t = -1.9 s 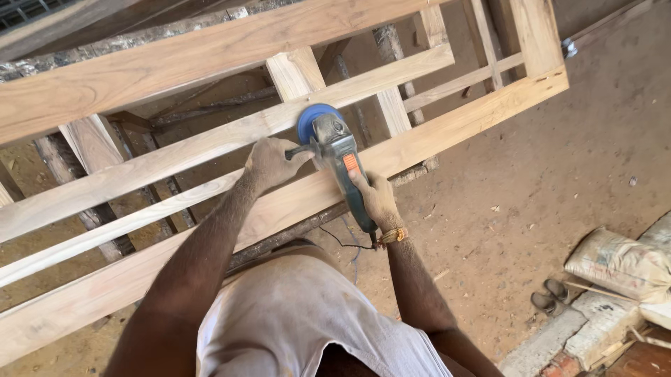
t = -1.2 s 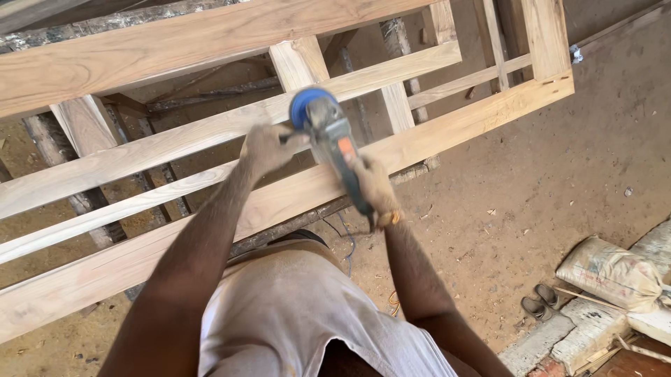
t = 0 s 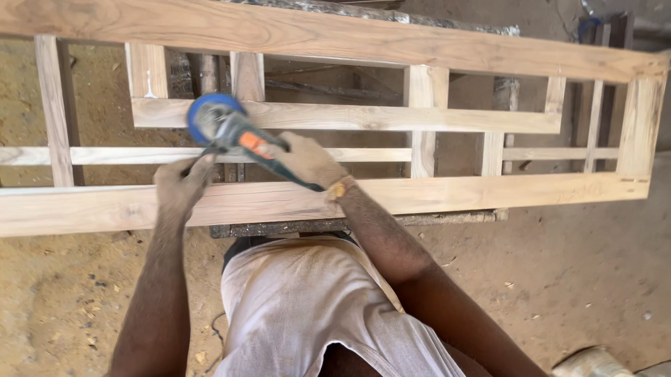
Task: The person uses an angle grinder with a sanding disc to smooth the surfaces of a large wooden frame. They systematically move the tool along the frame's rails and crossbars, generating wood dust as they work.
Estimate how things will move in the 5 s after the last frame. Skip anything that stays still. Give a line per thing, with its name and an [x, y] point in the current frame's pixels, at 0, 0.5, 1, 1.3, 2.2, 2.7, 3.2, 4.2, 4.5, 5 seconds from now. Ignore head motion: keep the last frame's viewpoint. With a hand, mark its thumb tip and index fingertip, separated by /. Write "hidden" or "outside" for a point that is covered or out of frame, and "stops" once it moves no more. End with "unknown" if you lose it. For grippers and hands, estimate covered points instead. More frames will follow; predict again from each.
angle grinder with blue sanding disc: [241, 136] [403, 154] [495, 172] [468, 181] [282, 150] [254, 68] [258, 118] [278, 159] [265, 142] [286, 150]
left hand: [213, 157]/[212, 168] [376, 157]/[362, 163] [472, 165]/[450, 170] [442, 176]/[425, 181] [255, 166]/[251, 166] [221, 79]/[214, 96] [227, 132]/[225, 142] [242, 168]/[240, 171] [234, 160]/[232, 167] [252, 160]/[251, 169]
right hand: [264, 148]/[279, 148] [423, 169]/[421, 171] [513, 188]/[495, 192] [482, 198]/[468, 199] [295, 163]/[309, 154] [273, 82]/[294, 87] [278, 131]/[295, 127] [295, 170]/[311, 168] [285, 156]/[303, 154] [306, 162]/[311, 158]

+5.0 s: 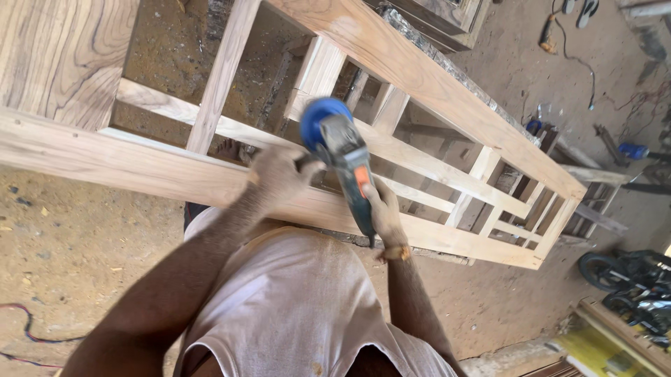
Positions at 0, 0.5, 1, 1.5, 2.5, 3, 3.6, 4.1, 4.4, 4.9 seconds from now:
angle grinder with blue sanding disc: [350, 164] [345, 121] [309, 131] [338, 182] [299, 164] [389, 195] [412, 209] [285, 169] [356, 192] [431, 223]
left hand: [320, 164]/[310, 169] [314, 116]/[300, 122] [271, 133]/[259, 137] [315, 183]/[306, 184] [263, 172]/[254, 166] [366, 192]/[356, 188] [400, 204]/[387, 201] [245, 176]/[238, 169] [329, 192]/[319, 188] [419, 214]/[406, 212]
right hand: [365, 183]/[361, 176] [361, 141]/[357, 142] [330, 156]/[325, 155] [353, 204]/[351, 198] [321, 186]/[323, 175] [402, 215]/[398, 209] [417, 227]/[411, 222] [313, 194]/[309, 177] [373, 216]/[366, 205] [436, 243]/[424, 236]

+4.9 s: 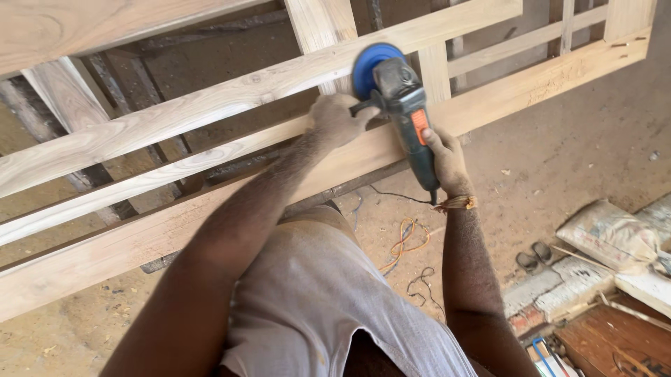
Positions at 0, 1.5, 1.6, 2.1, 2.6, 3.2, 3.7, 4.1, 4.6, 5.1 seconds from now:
angle grinder with blue sanding disc: [405, 110] [409, 119] [419, 124] [350, 137] [415, 128] [408, 96] [341, 165] [177, 159] [198, 162] [220, 82]
left hand: [374, 113]/[362, 119] [377, 129]/[368, 134] [388, 131]/[375, 138] [320, 153]/[315, 155] [382, 133]/[374, 143] [377, 103]/[369, 109] [304, 175]/[301, 178] [154, 191]/[158, 190] [177, 184]/[176, 183] [185, 106]/[188, 115]
right hand: [425, 131]/[417, 129] [430, 138]/[424, 133] [439, 142]/[429, 137] [378, 155]/[375, 143] [439, 144]/[427, 139] [438, 118]/[423, 119] [346, 194]/[355, 168] [197, 170]/[217, 139] [205, 170]/[231, 146] [243, 89]/[259, 88]

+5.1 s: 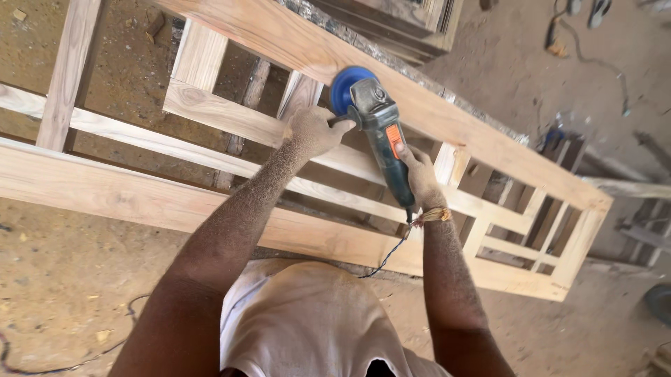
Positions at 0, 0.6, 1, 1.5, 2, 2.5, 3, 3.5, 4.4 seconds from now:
angle grinder with blue sanding disc: [381, 127] [315, 196] [346, 115] [275, 71] [415, 139] [440, 164] [235, 54] [414, 134] [317, 84]
left hand: [349, 124]/[336, 129] [283, 201]/[279, 195] [310, 116]/[300, 115] [237, 79]/[230, 83] [389, 131]/[371, 139] [419, 152]/[397, 151] [190, 56]/[182, 73] [388, 125]/[373, 124] [270, 77]/[252, 74]
right hand: [397, 142]/[391, 146] [335, 215]/[341, 199] [364, 136]/[363, 135] [297, 87]/[304, 91] [430, 158]/[417, 162] [451, 179]/[433, 182] [254, 68]/[268, 80] [425, 154]/[420, 156] [344, 108]/[333, 110]

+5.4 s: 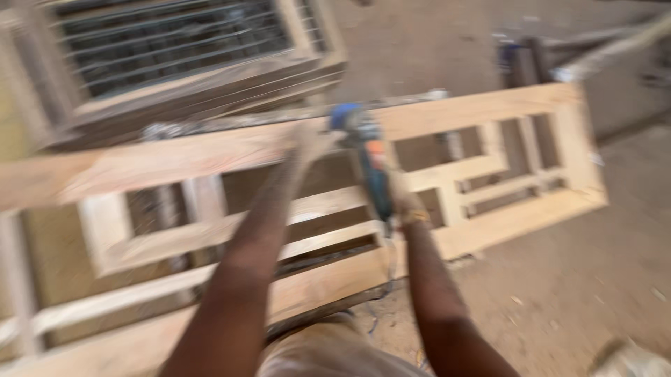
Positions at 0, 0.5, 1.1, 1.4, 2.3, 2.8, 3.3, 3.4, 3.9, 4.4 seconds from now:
angle grinder with blue sanding disc: [367, 150] [303, 180] [237, 197] [258, 189] [159, 245] [127, 220] [138, 241] [134, 239] [136, 251] [114, 234]
left hand: [328, 143]/[310, 144] [261, 179]/[242, 178] [199, 206]/[191, 202] [226, 198]/[220, 205] [126, 266]/[123, 263] [98, 248]/[99, 247] [101, 265]/[98, 266] [97, 266]/[94, 269] [99, 276]/[96, 272] [77, 260]/[80, 262]
right hand: [369, 154]/[364, 168] [319, 198]/[313, 200] [255, 205]/[266, 198] [270, 197]/[279, 199] [168, 254]/[200, 242] [137, 229]/[168, 220] [148, 252]/[189, 246] [147, 251]/[189, 244] [144, 266]/[188, 255] [119, 246]/[169, 232]

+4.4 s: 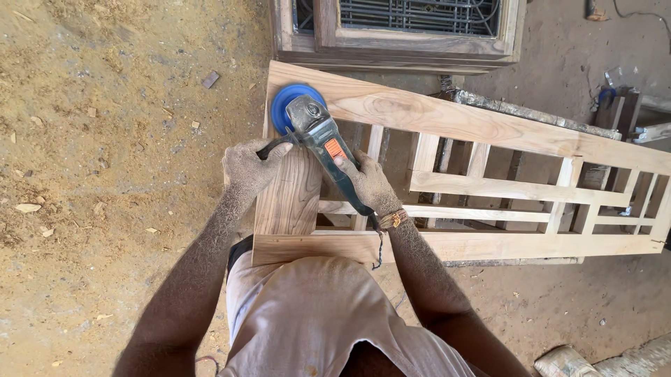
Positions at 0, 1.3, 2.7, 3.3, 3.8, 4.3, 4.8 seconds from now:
angle grinder with blue sanding disc: [322, 139] [324, 139] [288, 141] [331, 92] [449, 169] [315, 117] [303, 201]
left hand: [290, 147]/[278, 146] [292, 144]/[280, 145] [254, 152]/[242, 155] [301, 97]/[295, 98] [434, 151]/[414, 148] [286, 118]/[275, 112] [270, 205]/[258, 197]
right hand: [335, 157]/[349, 157] [336, 155]/[338, 154] [304, 158]/[318, 146] [351, 110]/[352, 115] [461, 180]/[439, 185] [330, 137]/[340, 137] [314, 215]/[324, 202]

